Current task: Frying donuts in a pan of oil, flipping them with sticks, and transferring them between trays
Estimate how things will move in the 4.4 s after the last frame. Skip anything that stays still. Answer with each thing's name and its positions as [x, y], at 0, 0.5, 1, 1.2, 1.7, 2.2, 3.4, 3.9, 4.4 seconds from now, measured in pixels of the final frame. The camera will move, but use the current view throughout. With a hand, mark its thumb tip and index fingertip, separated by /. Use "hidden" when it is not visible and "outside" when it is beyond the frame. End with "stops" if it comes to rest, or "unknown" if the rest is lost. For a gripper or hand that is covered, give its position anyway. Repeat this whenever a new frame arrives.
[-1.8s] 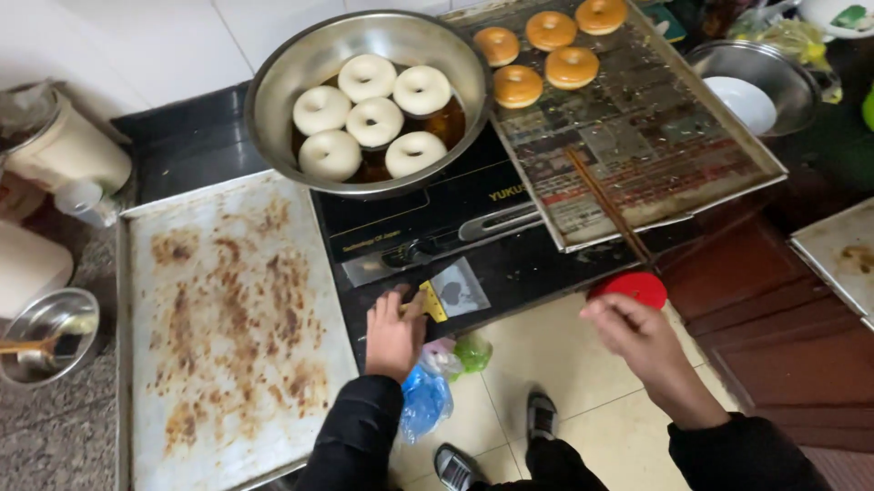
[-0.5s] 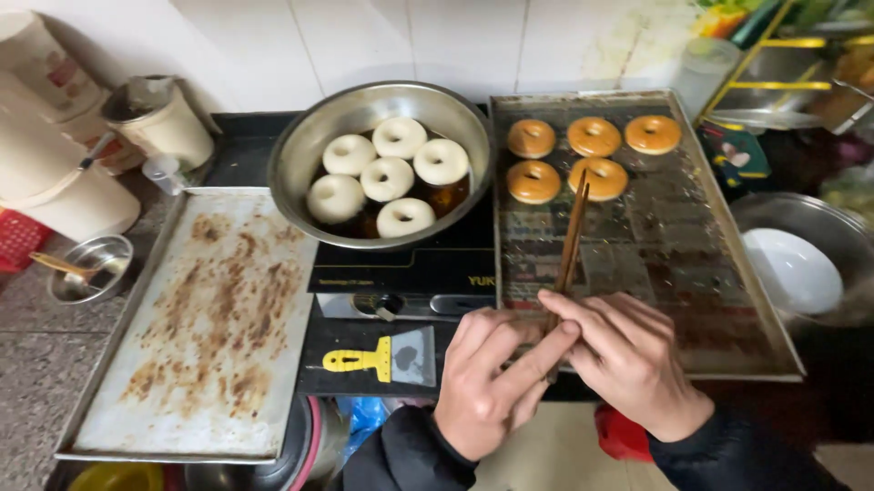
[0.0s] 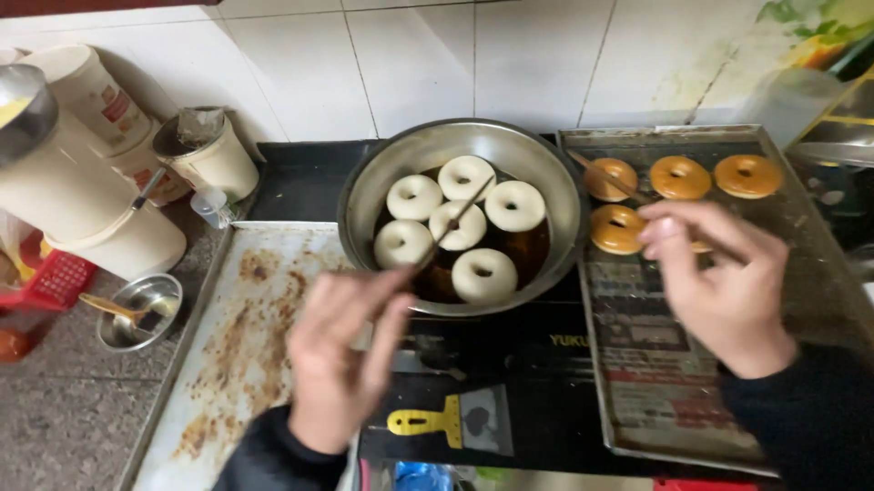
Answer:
wooden chopstick: [444, 235] [334, 251] [350, 268] [340, 229] [358, 210] [367, 177] [410, 161] [427, 171] [318, 198]
wooden chopstick: [653, 205] [588, 179] [584, 196] [579, 181] [537, 156] [530, 149] [524, 153] [532, 143] [519, 153]
left hand: [407, 302]/[407, 269] [310, 261]/[314, 250] [331, 275]/[333, 267] [322, 235]/[324, 225] [339, 210]/[348, 200] [361, 168]/[367, 165] [378, 142]/[387, 145] [402, 159]/[411, 171] [273, 195]/[286, 202]
right hand: [664, 219]/[647, 213] [601, 172]/[600, 171] [603, 189]/[590, 190] [597, 173]/[587, 174] [552, 152]/[547, 148] [545, 143]/[536, 143] [533, 138]/[524, 143] [549, 127]/[541, 129] [540, 138]/[531, 140]

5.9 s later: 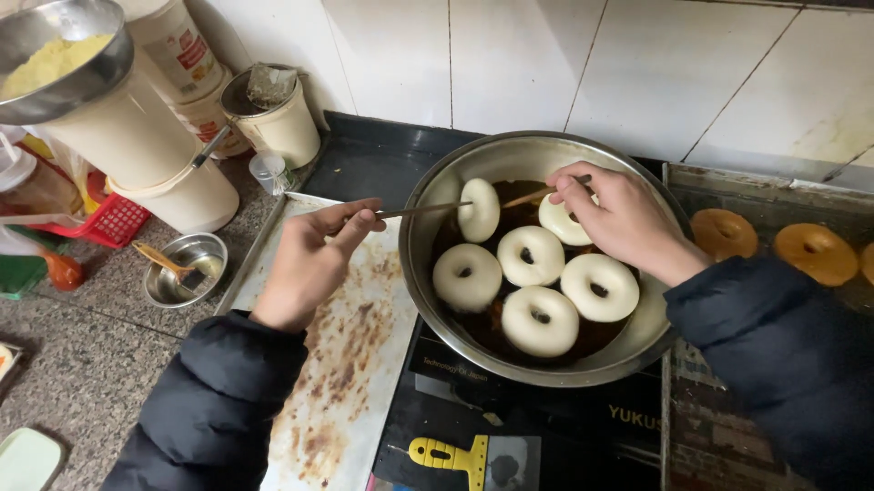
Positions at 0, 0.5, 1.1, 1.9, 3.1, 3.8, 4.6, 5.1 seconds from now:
wooden chopstick: [407, 211] [429, 220] [397, 287] [398, 272] [405, 274] [447, 319] [444, 310] [452, 318]
wooden chopstick: [541, 194] [578, 187] [578, 274] [578, 298] [567, 250] [684, 316] [623, 304] [665, 308]
pale ring donut: [467, 276] [467, 276] [467, 278] [477, 299] [464, 282] [462, 266] stops
pale ring donut: [539, 321] [539, 321] [539, 321] [539, 321] [539, 321] [548, 327] [533, 316] [514, 323]
left hand: [371, 210]/[381, 199] [398, 219]/[404, 210] [374, 301]/[384, 281] [377, 266]/[382, 260] [379, 267]/[385, 281] [429, 318]/[435, 308] [402, 311]/[422, 295] [420, 317]/[434, 305]
right hand: [564, 181]/[551, 193] [606, 181]/[592, 184] [615, 269]/[594, 270] [605, 306]/[586, 292] [593, 243]/[578, 243] [728, 312]/[699, 303] [653, 298]/[626, 294] [711, 301]/[674, 298]

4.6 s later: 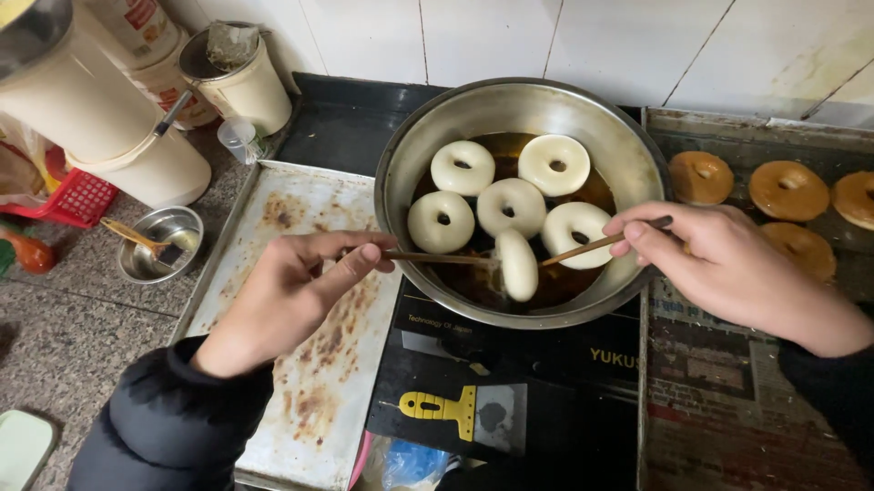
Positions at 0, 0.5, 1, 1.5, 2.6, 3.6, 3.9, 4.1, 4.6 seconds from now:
wooden chopstick: [421, 256] [431, 265] [475, 245] [509, 249] [537, 241] [419, 198] [426, 198] [431, 199] [421, 182]
wooden chopstick: [601, 243] [642, 244] [711, 199] [688, 215] [714, 230] [609, 188] [607, 189] [601, 195] [580, 193]
pale ring donut: [515, 265] [496, 272] [485, 269] stops
pale ring donut: [579, 235] [579, 235] [579, 235] [583, 238] [578, 245] [563, 258] stops
left hand: [377, 258]/[398, 244] [396, 264]/[412, 255] [463, 249]/[470, 240] [495, 253]/[500, 244] [521, 241]/[530, 229] [393, 195]/[398, 190] [409, 191]/[413, 189] [416, 191]/[423, 188] [387, 170]/[403, 185]
right hand: [629, 234]/[604, 233] [686, 232]/[651, 234] [748, 196]/[718, 183] [718, 213]/[702, 210] [757, 213]/[728, 212] [635, 191]/[619, 179] [630, 195]/[616, 182] [624, 204]/[609, 183] [607, 184]/[591, 180]

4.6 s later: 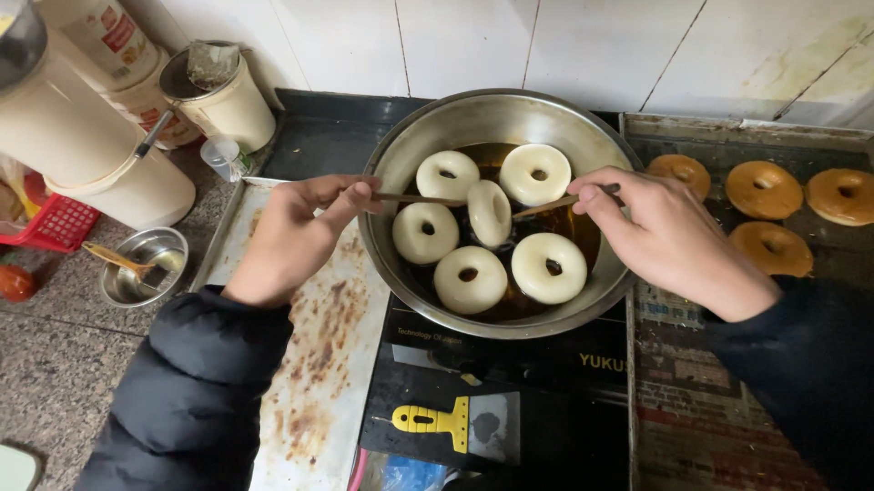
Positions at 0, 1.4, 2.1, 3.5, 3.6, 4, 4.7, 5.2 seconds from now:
wooden chopstick: [403, 198] [388, 160] [403, 85] [409, 381] [393, 400] [373, 445] [404, 313] [407, 357]
wooden chopstick: [560, 203] [642, 155] [704, 118] [488, 440] [442, 477] [378, 451] [408, 314] [410, 358]
left hand: [367, 188]/[385, 202] [343, 189]/[359, 166] [308, 213]/[327, 169] [394, 463]/[376, 418] [403, 485]/[387, 451] outside/[401, 469] [423, 364]/[417, 347] [395, 437]/[381, 410]
right hand: [585, 194]/[571, 190] [667, 157]/[646, 144] [737, 190]/[713, 155] [490, 485]/[466, 454] outside/[428, 479] outside/[391, 473] [506, 489]/[489, 448] [457, 484]/[441, 453]

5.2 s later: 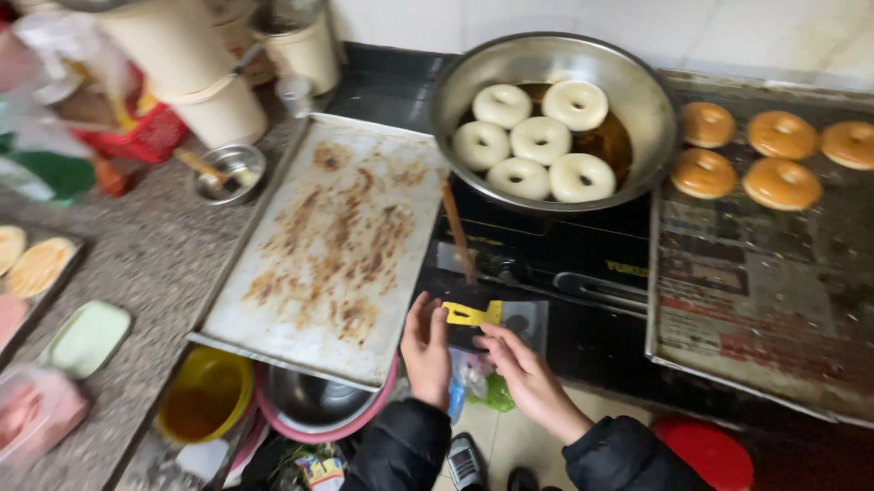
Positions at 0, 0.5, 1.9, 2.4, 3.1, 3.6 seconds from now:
left hand: [440, 311]/[427, 295] outside unknown
right hand: [493, 344]/[478, 328] [301, 455]/[275, 429] unknown

